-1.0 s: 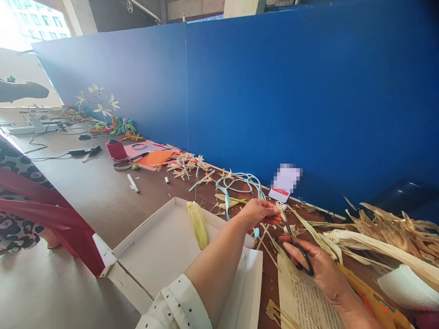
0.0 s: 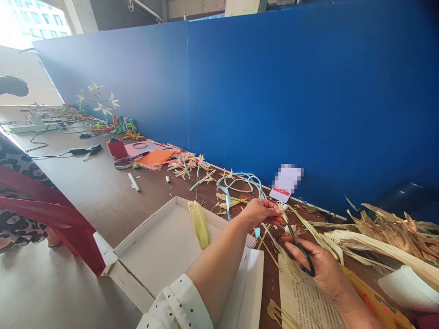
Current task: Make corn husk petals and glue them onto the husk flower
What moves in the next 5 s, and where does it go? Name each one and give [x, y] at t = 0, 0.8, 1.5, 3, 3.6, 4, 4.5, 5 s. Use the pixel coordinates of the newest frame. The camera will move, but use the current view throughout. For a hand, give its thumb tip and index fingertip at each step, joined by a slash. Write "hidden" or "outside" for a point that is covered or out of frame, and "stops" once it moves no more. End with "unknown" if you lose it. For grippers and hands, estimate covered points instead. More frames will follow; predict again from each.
small corn husk petal piece: [284, 216] [283, 217] [285, 224] [284, 225] [283, 225] [285, 227] stops
left hand: [286, 211]/[281, 213] [285, 212]/[281, 214] [291, 219]/[284, 221] [288, 223]/[282, 224] [286, 222]/[281, 223] [286, 221]/[282, 223] [286, 220]/[281, 221] [287, 215]/[282, 218]

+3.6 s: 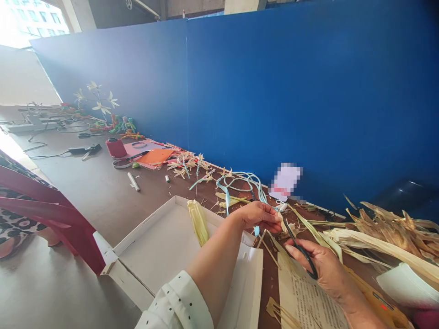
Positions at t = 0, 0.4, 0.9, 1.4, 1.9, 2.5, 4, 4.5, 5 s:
black-handled scissors: [298, 247] [297, 244] [298, 245] [299, 242] [299, 244] [298, 245] [281, 256] stops
small corn husk petal piece: [283, 224] [284, 226] [285, 225] [287, 225] [289, 225] [291, 227] [292, 227] [291, 230] [286, 226]
left hand: [285, 220]/[281, 222] [285, 220]/[281, 222] [286, 218]/[280, 219] [287, 214]/[281, 217] [286, 213]/[280, 216] [294, 225]/[287, 222] [264, 213]/[264, 215] [288, 230]/[284, 230] [279, 227]/[277, 227]
right hand: [286, 250]/[281, 244] [288, 245]/[282, 242] [288, 244]/[283, 243] [288, 241]/[284, 238] unknown

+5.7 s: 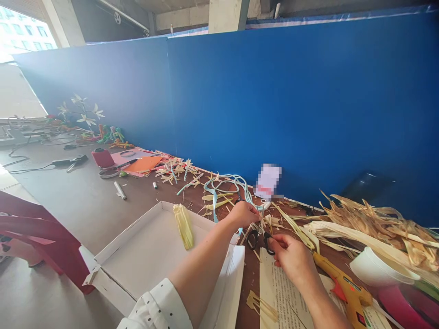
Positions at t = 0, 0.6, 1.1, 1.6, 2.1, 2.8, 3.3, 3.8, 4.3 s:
small corn husk petal piece: [265, 222] [271, 225] [279, 239] [277, 246] [275, 252] [283, 245] [281, 239] [258, 204] [255, 198]
small corn husk petal: hidden hidden hidden [284, 247] [283, 256] [278, 262] [278, 262] hidden hidden
left hand: [259, 219]/[257, 219] [274, 225]/[267, 223] [283, 243]/[277, 239] [281, 248]/[277, 246] [278, 252]/[277, 251] [283, 250]/[282, 247] [276, 239]/[275, 239] [261, 206]/[258, 207] [255, 200]/[254, 202]
right hand: [269, 238]/[269, 240] [277, 230]/[274, 230] [286, 245]/[285, 247] [287, 257]/[285, 252] [289, 264]/[286, 258] [288, 243]/[287, 243] [294, 240]/[289, 243] [259, 254]/[257, 257] [259, 251]/[259, 255]

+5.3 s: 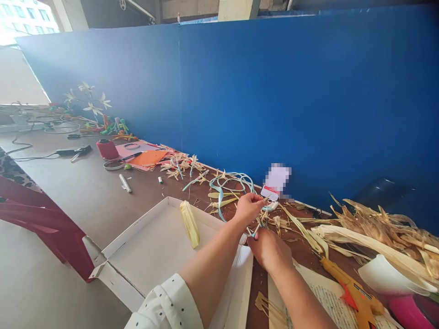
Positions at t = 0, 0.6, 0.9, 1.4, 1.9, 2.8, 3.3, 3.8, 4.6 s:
small corn husk petal piece: [265, 200] [260, 192] [257, 191] [268, 212] [282, 225] [281, 220] [280, 220] [274, 206] hidden
thin wooden stick: hidden [262, 233] [264, 235] [291, 221] [284, 224] [282, 212] [283, 213] [290, 213] [291, 208]
left hand: [264, 202]/[262, 203] [259, 195]/[258, 197] [256, 194]/[255, 195] [270, 206]/[268, 207] [288, 221]/[282, 223] [287, 217]/[281, 220] [282, 219]/[278, 221] [273, 208]/[273, 212] [270, 204]/[277, 184]
right hand: [253, 238]/[255, 243] [262, 228]/[264, 235] [268, 233]/[261, 224] [291, 240]/[292, 241] [284, 239]/[280, 232] [282, 223]/[282, 214] [284, 224]/[285, 216] [288, 225]/[289, 217] [289, 225]/[290, 220]

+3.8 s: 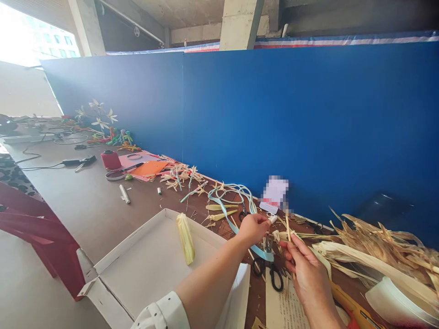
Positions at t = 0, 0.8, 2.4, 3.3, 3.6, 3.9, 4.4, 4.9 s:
small corn husk petal piece: [272, 220] hidden [278, 234] [279, 239] [280, 237] [277, 238] [279, 240] [277, 236]
thin wooden stick: [288, 228] [289, 222] [290, 231] [277, 233] [282, 231] [296, 228] [279, 231] [277, 231]
left hand: [271, 222]/[271, 226] [269, 217]/[275, 196] [276, 230]/[278, 238] [275, 240]/[276, 242] [276, 242]/[277, 245] [274, 234]/[274, 238] [277, 238]/[277, 241] [277, 234]/[277, 237]
right hand: [286, 240]/[288, 232] [288, 241]/[289, 235] [289, 241]/[289, 234] [280, 245]/[280, 234] [287, 244]/[285, 235] [298, 243]/[303, 231] [284, 245]/[283, 234] [283, 245]/[283, 232]

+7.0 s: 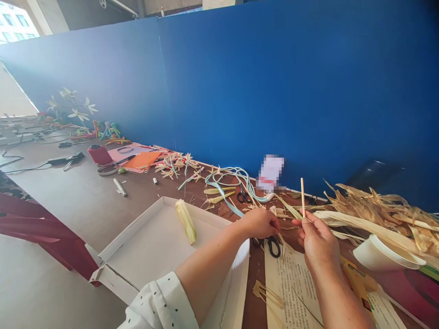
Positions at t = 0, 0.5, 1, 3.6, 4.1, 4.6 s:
thin wooden stick: [303, 199] [304, 199] [302, 198] hidden hidden [304, 210]
left hand: [276, 232]/[280, 232] [284, 235]/[285, 233] [288, 259]/[279, 249] [296, 231]/[289, 228] stops

